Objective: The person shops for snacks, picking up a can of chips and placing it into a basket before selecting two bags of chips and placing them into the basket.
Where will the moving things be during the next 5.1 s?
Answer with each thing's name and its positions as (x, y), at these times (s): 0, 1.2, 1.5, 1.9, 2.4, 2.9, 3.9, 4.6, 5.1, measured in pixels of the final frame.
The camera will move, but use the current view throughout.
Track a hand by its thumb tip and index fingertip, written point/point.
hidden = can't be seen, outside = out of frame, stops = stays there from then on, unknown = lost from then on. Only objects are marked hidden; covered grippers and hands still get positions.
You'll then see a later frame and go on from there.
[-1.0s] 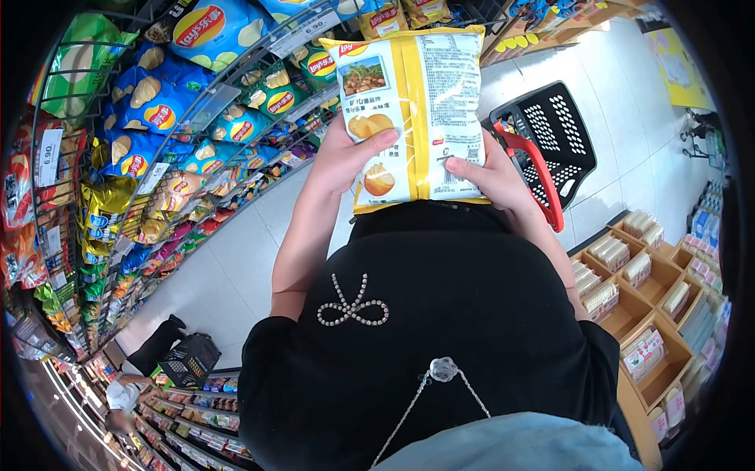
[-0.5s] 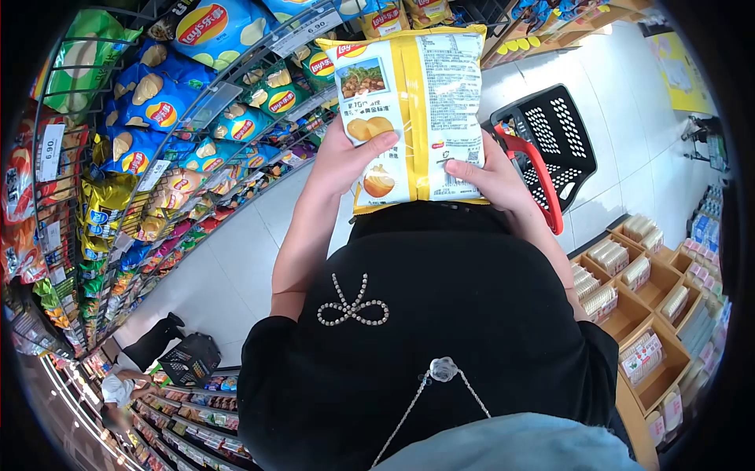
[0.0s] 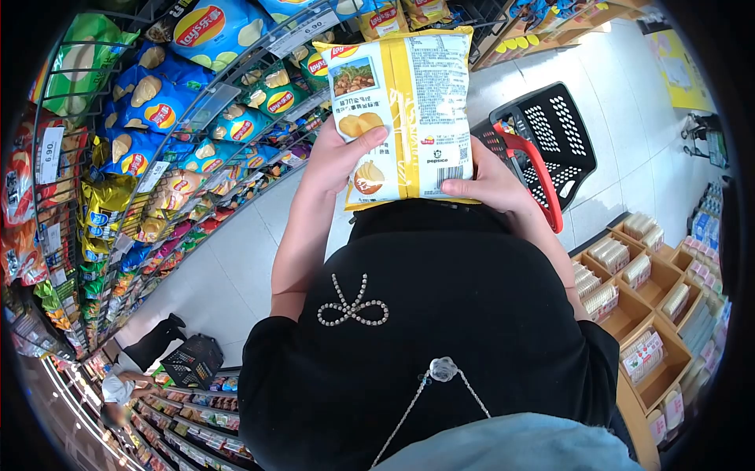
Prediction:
yellow Lay's chip bag: (401, 118) (396, 122) (395, 112) (392, 103) (388, 96) (386, 94) (387, 100) (402, 89) (476, 107)
left hand: (385, 130)/(379, 104) (372, 113)/(379, 107) (367, 110)/(372, 103) (385, 144)/(381, 106) (383, 142)/(378, 102) (378, 143)/(374, 100) (380, 157)/(374, 109) (378, 148)/(369, 109) (409, 115)/(411, 112)
right hand: (442, 185)/(439, 135) (440, 162)/(441, 153) (441, 162)/(437, 141) (448, 160)/(445, 129) (450, 148)/(444, 157) (444, 159)/(442, 156) (445, 168)/(442, 162) (448, 172)/(449, 166) (520, 160)/(511, 155)

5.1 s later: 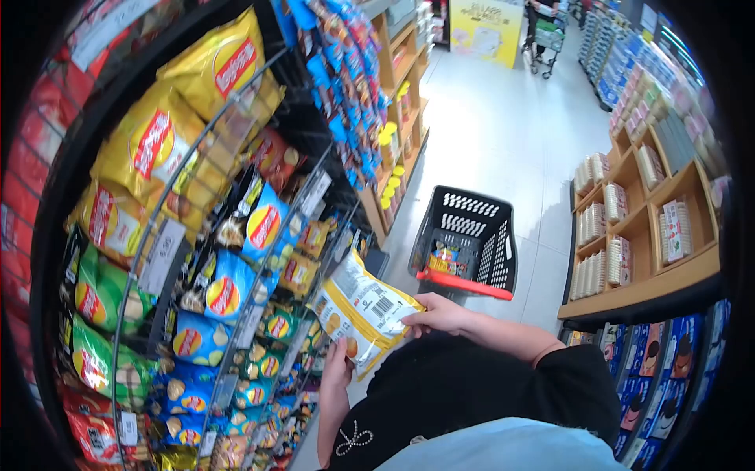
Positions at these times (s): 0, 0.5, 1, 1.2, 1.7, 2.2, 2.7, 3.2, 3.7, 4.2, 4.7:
yellow Lay's chip bag: (361, 311) (485, 225) (466, 245) (464, 265) (461, 271) (448, 275) (445, 272) (441, 262) stops
left hand: (340, 338)/(343, 331) (374, 307)/(377, 303) (370, 326)/(371, 328) (369, 344)/(369, 347) (382, 389)/(381, 391) (383, 387)/(380, 388) (385, 389)/(382, 389) (387, 390)/(383, 389) (390, 383)/(386, 380) (389, 367)/(384, 367) (384, 368)/(383, 371)
right hand: (403, 320)/(400, 319) (506, 216)/(505, 217) (481, 235)/(479, 238) (474, 258)/(471, 259) (470, 267)/(467, 267) (456, 272)/(451, 272) (448, 267)/(444, 268) (443, 262)/(444, 267) (446, 274)/(448, 274) (441, 294)/(436, 272) (437, 286)/(428, 271)

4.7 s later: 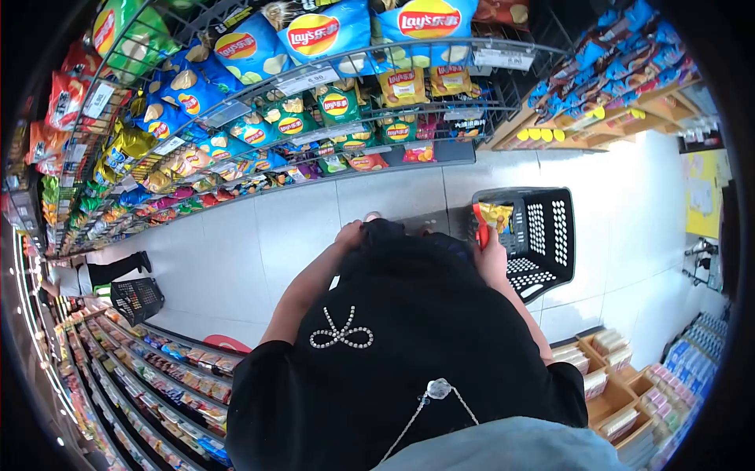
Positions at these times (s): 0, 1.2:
left hand: (365, 229)/(361, 229) (335, 251)/(335, 248)
right hand: (477, 243)/(489, 226) (457, 252)/(466, 233)

